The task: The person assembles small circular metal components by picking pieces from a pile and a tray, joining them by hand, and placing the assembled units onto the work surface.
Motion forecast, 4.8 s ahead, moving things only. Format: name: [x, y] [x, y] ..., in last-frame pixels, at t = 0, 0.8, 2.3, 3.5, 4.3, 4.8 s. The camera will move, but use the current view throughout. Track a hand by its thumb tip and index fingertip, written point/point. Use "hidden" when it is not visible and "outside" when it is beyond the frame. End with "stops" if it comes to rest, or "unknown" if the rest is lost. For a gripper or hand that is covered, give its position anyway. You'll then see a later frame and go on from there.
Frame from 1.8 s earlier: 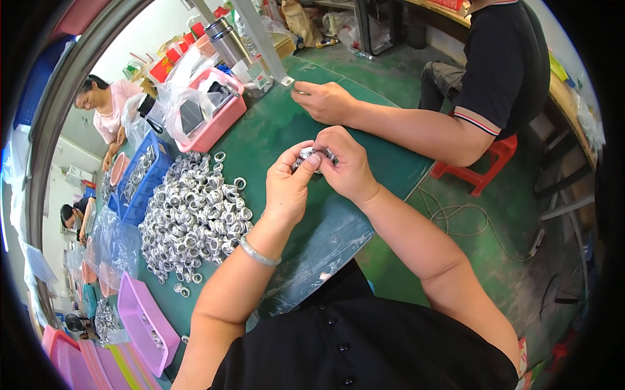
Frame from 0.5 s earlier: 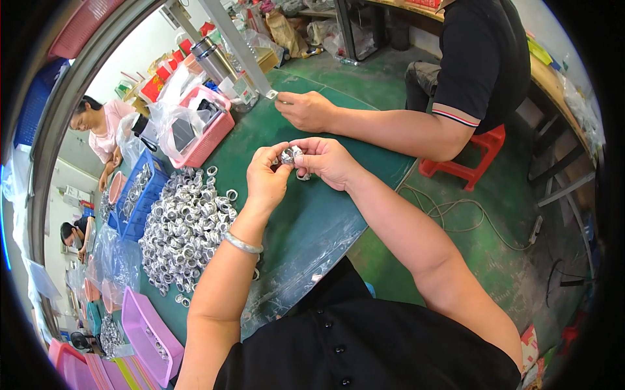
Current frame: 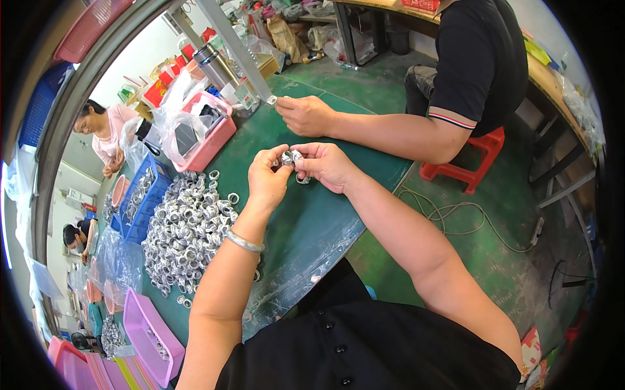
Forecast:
silver metal ring: [291, 158] [279, 166] [177, 325] [182, 326] [189, 329] [190, 329]
silver metal ring: hidden [295, 157] [197, 291] [210, 288] [206, 284] [210, 316]
silver metal ring: hidden [266, 172] hidden [195, 335] [197, 338] [192, 333]
left hand: [288, 166]/[285, 148] [285, 175]/[278, 158] [179, 330]/[177, 315] [176, 325]/[188, 322] [183, 329]/[193, 323] [176, 322]/[186, 317]
right hand: [297, 161]/[289, 151] [293, 163]/[295, 154] [188, 314]/[176, 300] [193, 298]/[192, 309] [187, 298]/[183, 310] [191, 328]/[178, 322]

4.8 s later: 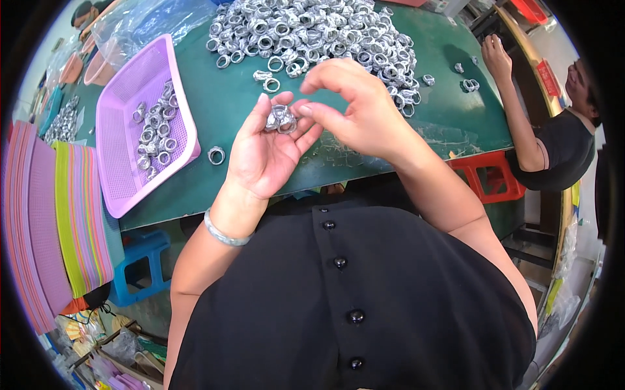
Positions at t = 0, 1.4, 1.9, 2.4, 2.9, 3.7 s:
silver metal ring: [286, 121] hidden [320, 178] [320, 178] hidden hidden
left hand: [259, 93]/[289, 94] [244, 164]/[251, 161] [140, 127]/[141, 110] [152, 191]/[140, 169] [198, 247]/[194, 233] [239, 237]/[237, 226]
right hand: [308, 110]/[298, 87] [384, 114]/[382, 109] [378, 107]/[376, 101] [377, 110]/[376, 105] [381, 110]/[379, 105] [380, 115]/[379, 110]

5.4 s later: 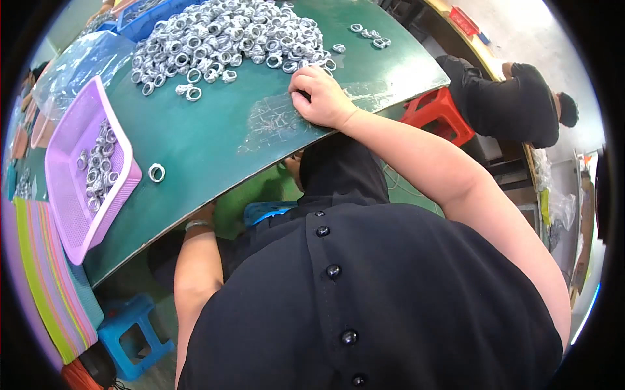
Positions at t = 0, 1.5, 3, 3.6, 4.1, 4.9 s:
silver metal ring: hidden [213, 208] [227, 62] [219, 58] [206, 73] [180, 121]
left hand: [215, 188]/[213, 187] [232, 199]/[192, 158] [226, 101]/[218, 90] [221, 106]/[206, 75] [208, 101]/[207, 87] [188, 137]/[191, 121]
right hand: [297, 95]/[295, 93] [295, 92]/[294, 89] [234, 92]/[223, 75] [233, 77]/[217, 79] [227, 82]/[215, 98] [199, 108]/[197, 95]

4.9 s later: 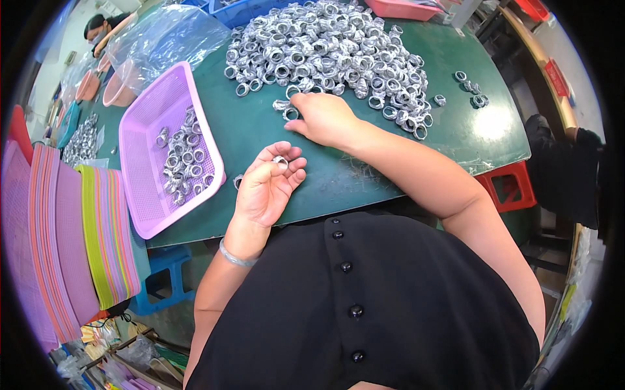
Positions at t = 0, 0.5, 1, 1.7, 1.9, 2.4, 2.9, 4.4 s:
silver metal ring: [291, 114] [299, 125] [309, 130] [292, 156] [285, 166] [281, 168] [296, 168] hidden
silver metal ring: [280, 104] [280, 104] [280, 104] [280, 104] [273, 98] [284, 117] [296, 150] hidden
silver metal ring: hidden [316, 93] [316, 93] [316, 93] [316, 93] [316, 93] [316, 93] [311, 134]
left hand: [281, 161]/[286, 143] [280, 155]/[288, 145] [287, 153]/[291, 141] [280, 144]/[293, 145] [276, 148]/[288, 148] [271, 145]/[286, 143] [279, 141]/[299, 142] [316, 150]/[304, 121]
right hand: [294, 124]/[294, 108] [307, 128]/[292, 124] [321, 128]/[302, 135] [299, 121]/[305, 148] [276, 102]/[277, 95] [292, 111]/[282, 108] [309, 154]/[295, 131] [321, 142]/[314, 134]

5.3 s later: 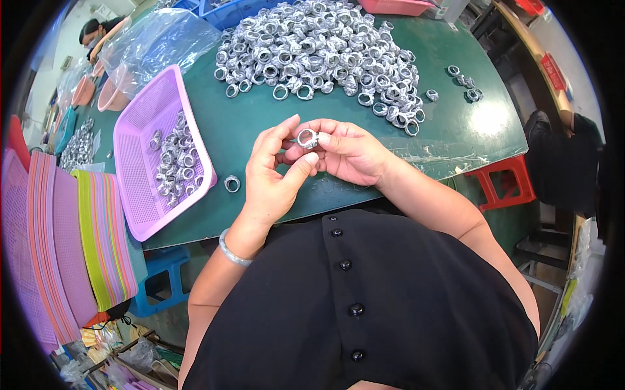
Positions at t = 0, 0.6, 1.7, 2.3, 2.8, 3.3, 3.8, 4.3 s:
silver metal ring: [308, 138] [293, 153] [283, 155] [293, 152] [292, 162] [292, 171] [292, 175] [294, 177]
silver metal ring: [305, 92] [304, 93] [313, 140] [315, 145] [291, 157] [293, 167] [292, 171] [294, 173]
silver metal ring: hidden hidden [317, 85] [317, 85] [319, 84] [309, 135] [298, 144] [299, 148]
left hand: [312, 155]/[298, 121] [304, 158]/[299, 136] [312, 163]/[298, 123] [324, 162]/[317, 129] [280, 146]/[290, 138] [290, 136]/[301, 141] [283, 139]/[302, 146] [283, 144]/[305, 139]
right hand: [325, 132]/[299, 131] [316, 103]/[308, 93] [330, 136]/[315, 132] [332, 134]/[308, 135] [328, 92]/[332, 85] [313, 134]/[321, 132] [310, 145]/[309, 143] [311, 157]/[307, 143]

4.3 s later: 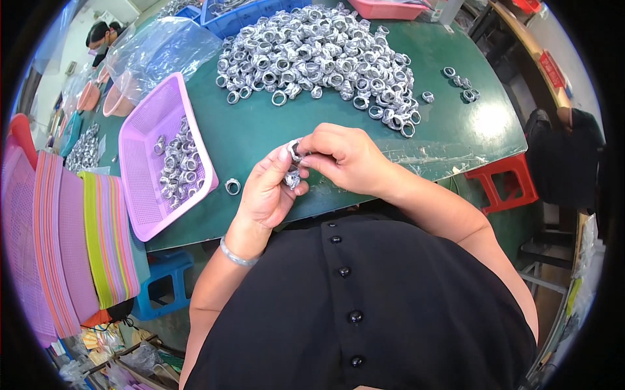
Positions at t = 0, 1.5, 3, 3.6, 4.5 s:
silver metal ring: [291, 178] [278, 179] [271, 180] [280, 181] hidden
silver metal ring: [292, 175] [277, 169] [273, 173] [282, 172] hidden
silver metal ring: [296, 150] [299, 157] [294, 163] [304, 166] hidden
left hand: [281, 147]/[302, 143] [302, 168]/[272, 120] [296, 176]/[292, 145] [302, 174]/[287, 134] [171, 137]/[151, 120]
right hand: [307, 159]/[303, 146] [312, 155]/[298, 147] [319, 166]/[308, 154] [314, 175]/[304, 169] [372, 127]/[370, 116]

